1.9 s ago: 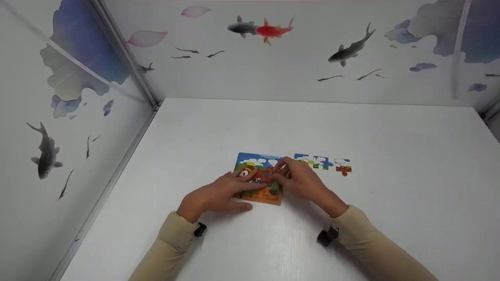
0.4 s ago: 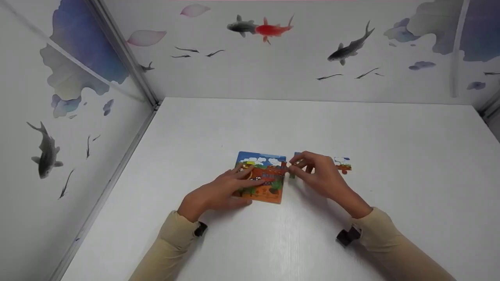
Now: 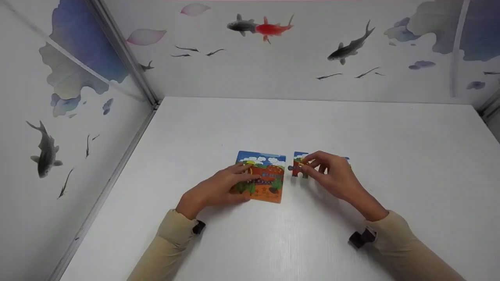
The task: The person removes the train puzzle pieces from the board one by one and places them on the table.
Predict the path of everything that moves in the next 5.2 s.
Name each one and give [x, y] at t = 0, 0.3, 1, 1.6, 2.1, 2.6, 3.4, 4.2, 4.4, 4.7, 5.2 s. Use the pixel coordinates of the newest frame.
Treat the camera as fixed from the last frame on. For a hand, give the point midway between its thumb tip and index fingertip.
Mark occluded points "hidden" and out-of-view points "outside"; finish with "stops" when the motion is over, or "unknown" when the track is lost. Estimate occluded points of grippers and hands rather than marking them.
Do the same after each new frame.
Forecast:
red and green edge puzzle piece: [299, 169] [308, 169] [324, 174] [342, 179] stops
left hand: [258, 188] [254, 179] [251, 181] [249, 183] unknown
right hand: [305, 167] [314, 166] [331, 172] [349, 176] [351, 176] [351, 180] [341, 164] [300, 168] [292, 170] [283, 173] [269, 176]

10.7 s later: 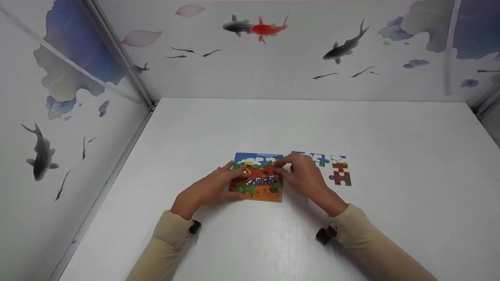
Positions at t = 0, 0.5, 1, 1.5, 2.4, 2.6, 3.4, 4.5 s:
red center puzzle piece with blue tab: [270, 173] [290, 177] [317, 176] stops
left hand: [252, 187] [251, 187] [252, 187] [251, 187] [251, 187] [251, 187] [252, 187] [244, 176]
right hand: [278, 169] [299, 173] [325, 172] [328, 174] [323, 179] [324, 179] [314, 178] [275, 181]

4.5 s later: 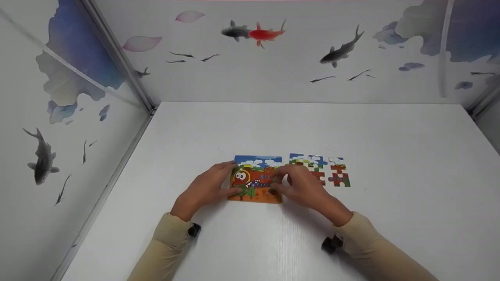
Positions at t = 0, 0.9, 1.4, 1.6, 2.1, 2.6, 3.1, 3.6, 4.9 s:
puzzle piece with train face: [241, 177] [241, 177] [241, 177] [241, 177] [241, 177] [241, 176] [240, 176] [240, 175] [251, 172]
right hand: [274, 183] [254, 182] [252, 180] [252, 180] [252, 179] [252, 178] [251, 176] [252, 176] [265, 172]

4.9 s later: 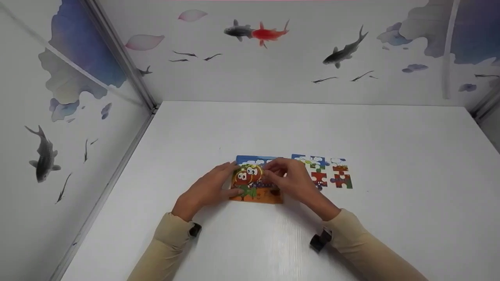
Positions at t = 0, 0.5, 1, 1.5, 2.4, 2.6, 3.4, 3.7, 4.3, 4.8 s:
puzzle piece with train face: [252, 173] [269, 174] [279, 177] [290, 176] [297, 176] stops
right hand: [266, 173] [282, 176] [292, 179] [303, 180] [310, 177] [310, 176] [310, 175] [310, 175] [311, 174] [300, 178]

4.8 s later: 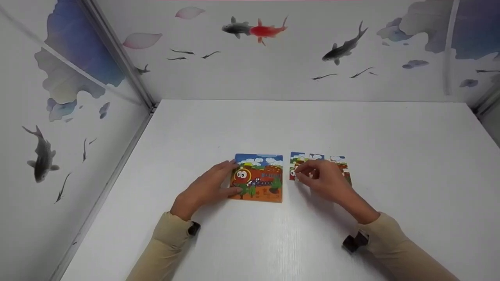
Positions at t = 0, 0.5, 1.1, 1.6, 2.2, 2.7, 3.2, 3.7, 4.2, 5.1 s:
right hand: [299, 176] [285, 180] [274, 187] [274, 188] [274, 188] [275, 187] [273, 188] [272, 187] [272, 183] [286, 179]

